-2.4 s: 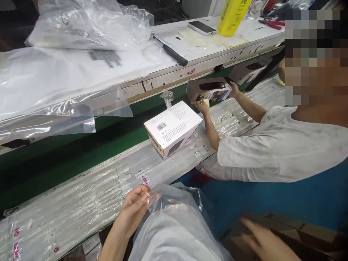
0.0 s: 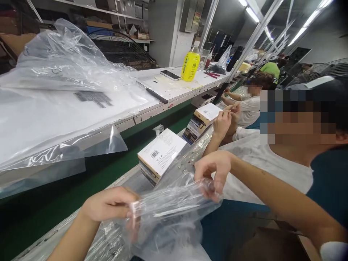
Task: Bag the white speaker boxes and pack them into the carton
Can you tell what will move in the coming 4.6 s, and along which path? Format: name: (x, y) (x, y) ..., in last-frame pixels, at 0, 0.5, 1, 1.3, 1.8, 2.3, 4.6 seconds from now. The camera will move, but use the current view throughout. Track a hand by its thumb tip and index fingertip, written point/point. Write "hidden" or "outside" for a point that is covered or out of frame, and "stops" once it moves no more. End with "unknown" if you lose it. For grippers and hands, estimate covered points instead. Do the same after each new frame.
white speaker box: (162, 157) (162, 157) (163, 154) (164, 154) (162, 155) (162, 153) (111, 203)
clear plastic bag: (166, 221) (197, 187) (189, 171) (184, 175) (181, 178) (174, 177) (109, 211)
left hand: (138, 213)/(139, 236) (166, 181)/(169, 185) (151, 159)/(150, 155) (149, 160)/(150, 155) (148, 160)/(149, 154) (150, 159)/(150, 154) (7, 242)/(57, 224)
right hand: (217, 195)/(204, 201) (191, 141)/(199, 138) (162, 130)/(155, 125) (169, 101)/(169, 106) (149, 113)/(156, 121) (180, 141)/(181, 139) (138, 138)/(128, 156)

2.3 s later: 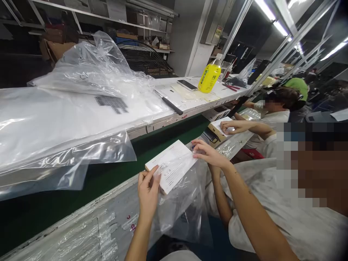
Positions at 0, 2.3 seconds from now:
white speaker box: (171, 168) (109, 220)
clear plastic bag: (182, 199) (108, 239)
left hand: (157, 175)/(158, 168) (2, 259)/(54, 239)
right hand: (192, 158)/(193, 155) (150, 152)/(136, 170)

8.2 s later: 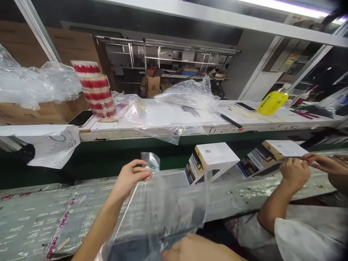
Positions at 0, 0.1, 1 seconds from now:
clear plastic bag: (160, 214) (146, 219) (226, 198)
left hand: (152, 173)/(146, 166) (163, 179)/(154, 171) (216, 175)/(211, 165)
right hand: (165, 256)/(160, 244) (167, 255)/(162, 249) (250, 195)/(256, 203)

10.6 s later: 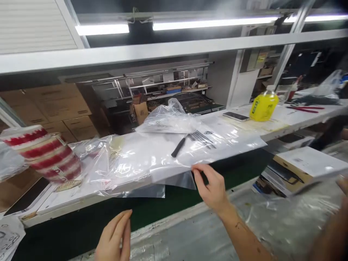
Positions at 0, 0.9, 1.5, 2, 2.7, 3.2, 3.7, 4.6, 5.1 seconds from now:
crumpled bunch of clear plastic bags: (167, 120) (152, 117) (155, 146) (169, 158) (169, 158) (169, 156) (169, 155) (171, 163) (175, 162)
right hand: (197, 169)/(192, 166) (169, 118)/(174, 122) (179, 165)/(183, 168) (200, 254)/(196, 249) (195, 136)/(196, 132) (212, 138)/(205, 137) (168, 203)/(163, 177) unknown

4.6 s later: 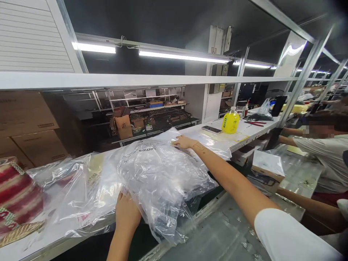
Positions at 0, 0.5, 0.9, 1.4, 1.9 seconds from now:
crumpled bunch of clear plastic bags: (163, 181) (167, 180) (165, 176) (171, 177) (167, 171)
left hand: (140, 196)/(143, 188) (143, 193)/(143, 188) (141, 192)/(139, 189) (143, 191)/(140, 187) (147, 216)/(148, 206)

